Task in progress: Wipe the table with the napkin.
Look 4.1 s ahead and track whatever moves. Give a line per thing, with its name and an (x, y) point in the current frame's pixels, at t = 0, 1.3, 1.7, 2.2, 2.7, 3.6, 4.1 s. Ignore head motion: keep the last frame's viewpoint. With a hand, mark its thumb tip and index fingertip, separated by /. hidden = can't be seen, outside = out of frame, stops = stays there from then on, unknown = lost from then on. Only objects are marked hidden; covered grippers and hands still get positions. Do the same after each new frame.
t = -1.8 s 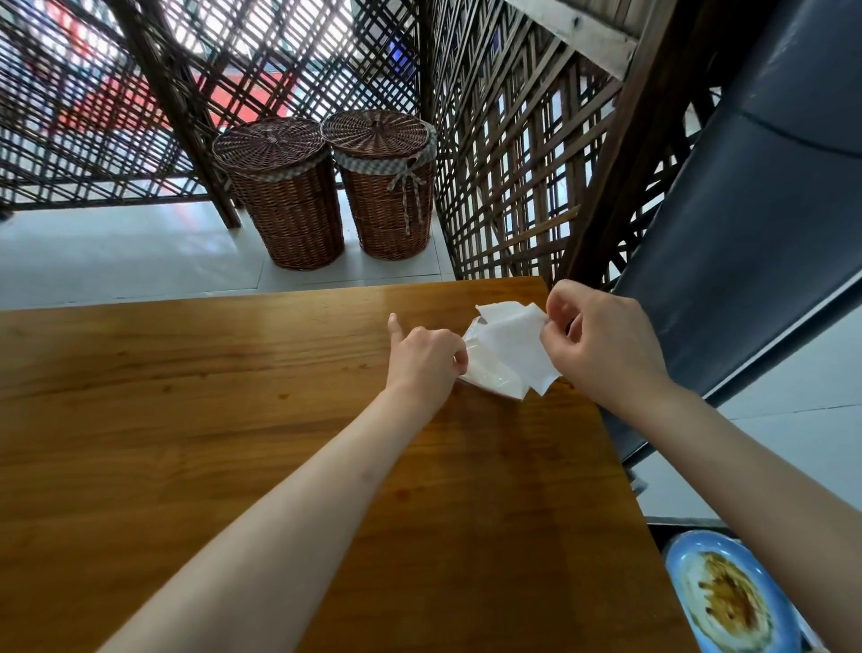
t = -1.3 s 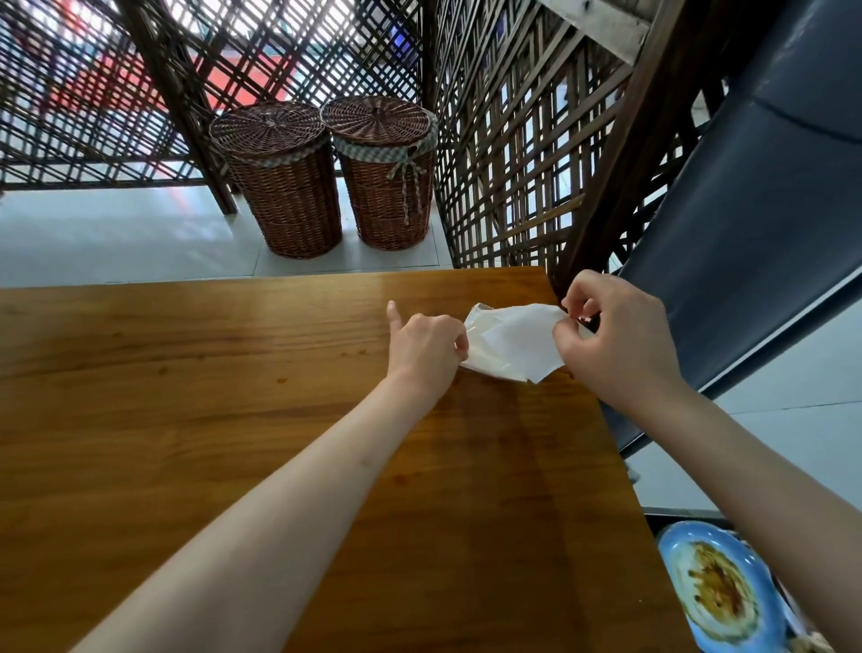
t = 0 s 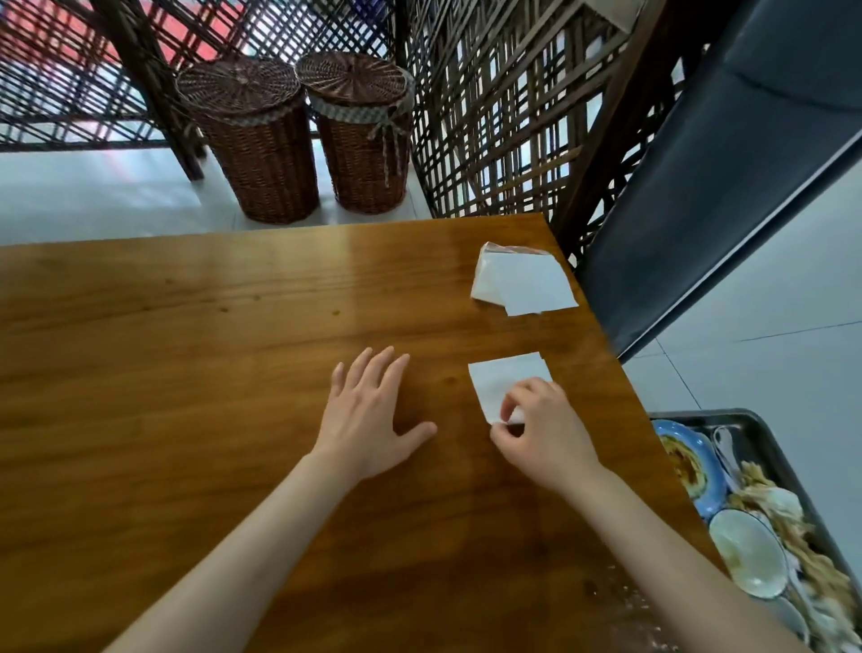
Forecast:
white paper napkin: (508, 384) (442, 388) (488, 394) (542, 449) (547, 569) (650, 627) outside
left hand: (437, 416)/(407, 346) (421, 431)/(382, 368) (420, 432)/(381, 370) (417, 465)/(387, 395) outside/(414, 548) outside/(416, 565) outside
right hand: (494, 413)/(502, 413) (446, 376)/(445, 381) (490, 385)/(489, 389) (549, 439)/(548, 445) (553, 563)/(547, 561) (674, 625)/(658, 610) outside

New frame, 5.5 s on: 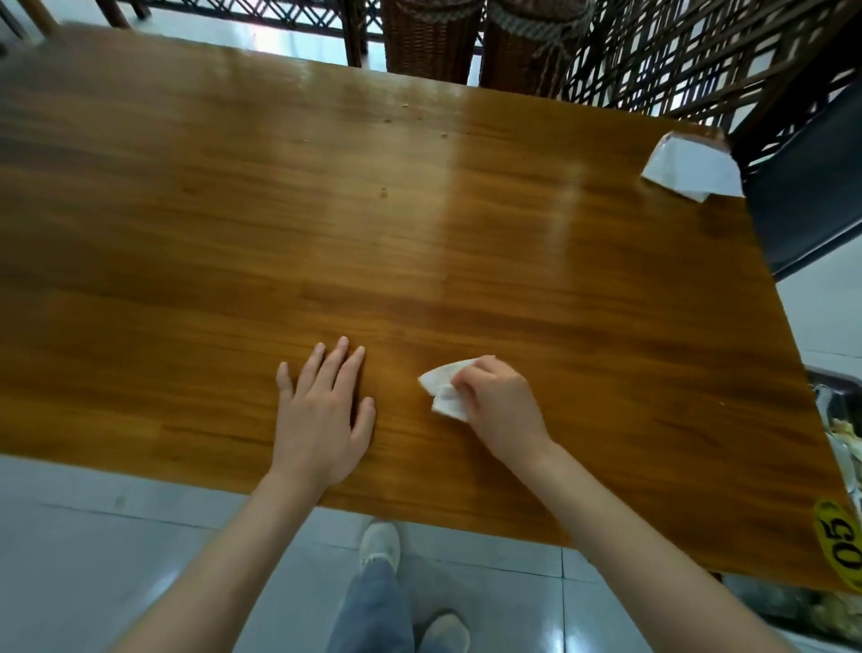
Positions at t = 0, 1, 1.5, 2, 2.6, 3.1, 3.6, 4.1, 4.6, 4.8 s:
white paper napkin: (450, 386) (460, 300) (424, 277) (401, 192) (372, 196) (413, 180) (522, 146) (447, 138) (447, 140) (434, 118)
left hand: (371, 392)/(358, 349) (365, 305)/(348, 262) (356, 241)/(341, 204) (353, 204)/(339, 164) (352, 199)/(338, 165) (352, 178)/(339, 152) (356, 148)/(337, 110) stops
right hand: (469, 383)/(462, 390) (478, 287)/(472, 286) (436, 283)/(428, 285) (419, 186)/(409, 191) (379, 189)/(376, 199) (422, 181)/(421, 184) (534, 138)/(536, 141) (459, 134)/(456, 137) (456, 133)/(454, 137) (438, 114)/(438, 117)

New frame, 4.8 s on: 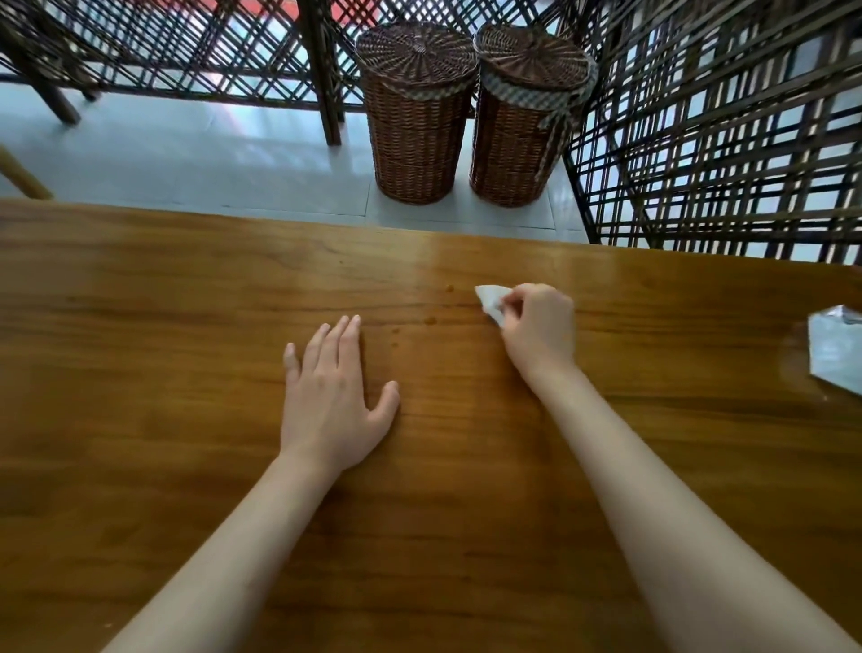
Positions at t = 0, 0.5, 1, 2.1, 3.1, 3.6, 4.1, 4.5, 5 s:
white paper napkin: (494, 302) (462, 253) (457, 282) (386, 362) outside (386, 645) outside outside outside
left hand: (393, 377)/(353, 316) (394, 375)/(350, 313) (398, 377)/(351, 313) (330, 412)/(289, 346) outside/(187, 630) outside outside outside outside
right hand: (501, 300)/(498, 298) (483, 250)/(472, 248) (472, 274)/(464, 274) (398, 361)/(387, 364) outside (402, 648)/(397, 630) outside outside outside

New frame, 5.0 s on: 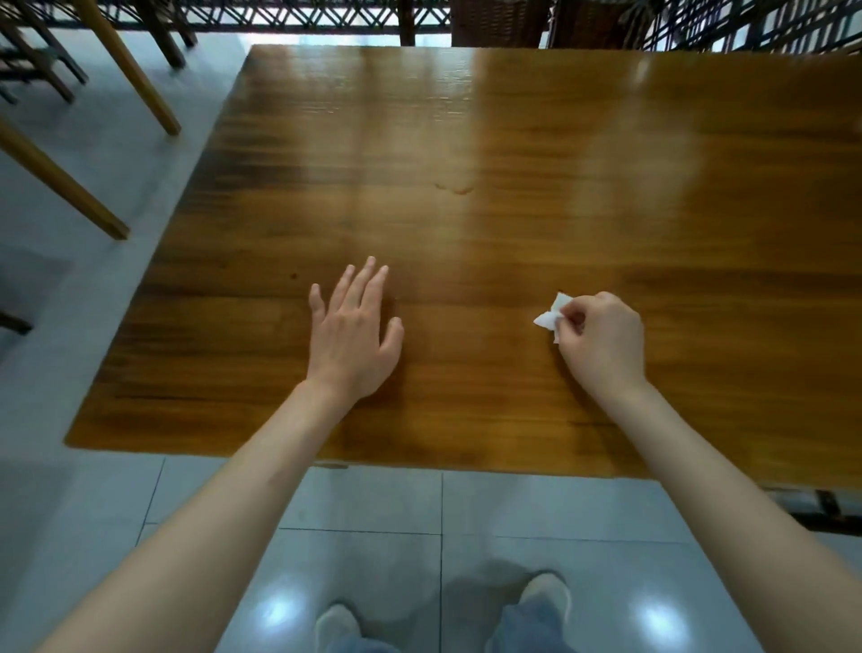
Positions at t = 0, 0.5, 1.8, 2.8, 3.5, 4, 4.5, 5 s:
white paper napkin: (554, 316) (373, 344) (298, 317) (239, 236) (221, 262) (220, 250) (265, 235) (299, 230)
left hand: (398, 311)/(385, 261) (285, 355)/(289, 307) (222, 300)/(196, 248) (212, 291)/(183, 241) (214, 293)/(187, 245) (218, 293)/(188, 242) (212, 290)/(187, 243) (224, 285)/(195, 235)
right hand: (562, 312)/(561, 310) (378, 338)/(377, 342) (302, 314)/(301, 313) (245, 228)/(241, 227) (226, 255)/(222, 257) (224, 245)/(219, 242) (272, 230)/(267, 229) (309, 223)/(303, 223)

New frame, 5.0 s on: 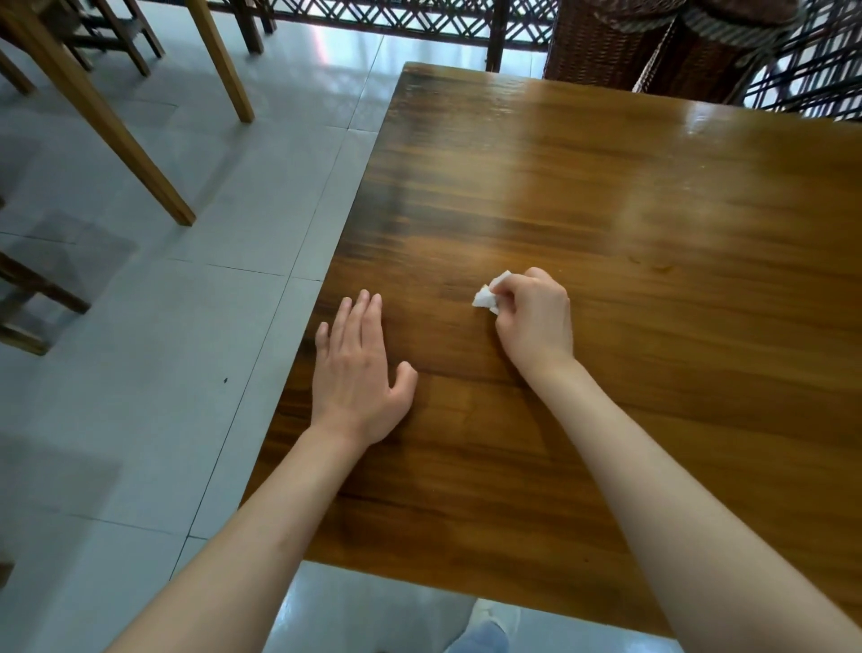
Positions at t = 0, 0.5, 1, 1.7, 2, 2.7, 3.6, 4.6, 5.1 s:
white paper napkin: (490, 294) (638, 265) (682, 239) (641, 263) (620, 241) (616, 190) (584, 157) (539, 163) (566, 214)
left hand: (411, 352)/(380, 289) (546, 292)/(523, 229) (595, 267)/(577, 211) (596, 265)/(580, 213) (596, 264)/(578, 213) (525, 201)/(510, 150) (515, 172)/(503, 129) (513, 172)/(502, 128) (506, 185)/(502, 144)
right hand: (507, 289)/(495, 285) (659, 262)/(640, 256) (707, 235)/(687, 233) (658, 258)/(644, 260) (638, 230)/(623, 233) (639, 182)/(624, 181) (598, 152)/(587, 150) (553, 154)/(541, 155) (582, 210)/(568, 208)

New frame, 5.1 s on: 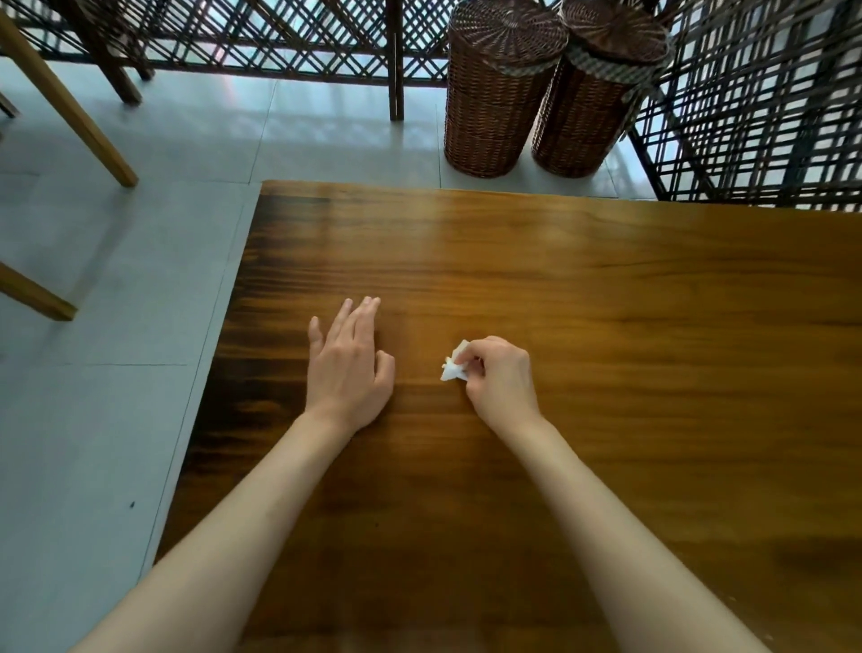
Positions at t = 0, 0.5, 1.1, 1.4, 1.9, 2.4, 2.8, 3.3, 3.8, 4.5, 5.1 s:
white paper napkin: (455, 365) (529, 520) outside outside hidden hidden hidden outside (653, 312) (618, 341) (813, 473)
left hand: (383, 343)/(374, 296) (435, 543)/(417, 472) outside outside unknown
right hand: (471, 360)/(457, 358) (543, 518)/(525, 516) outside outside unknown

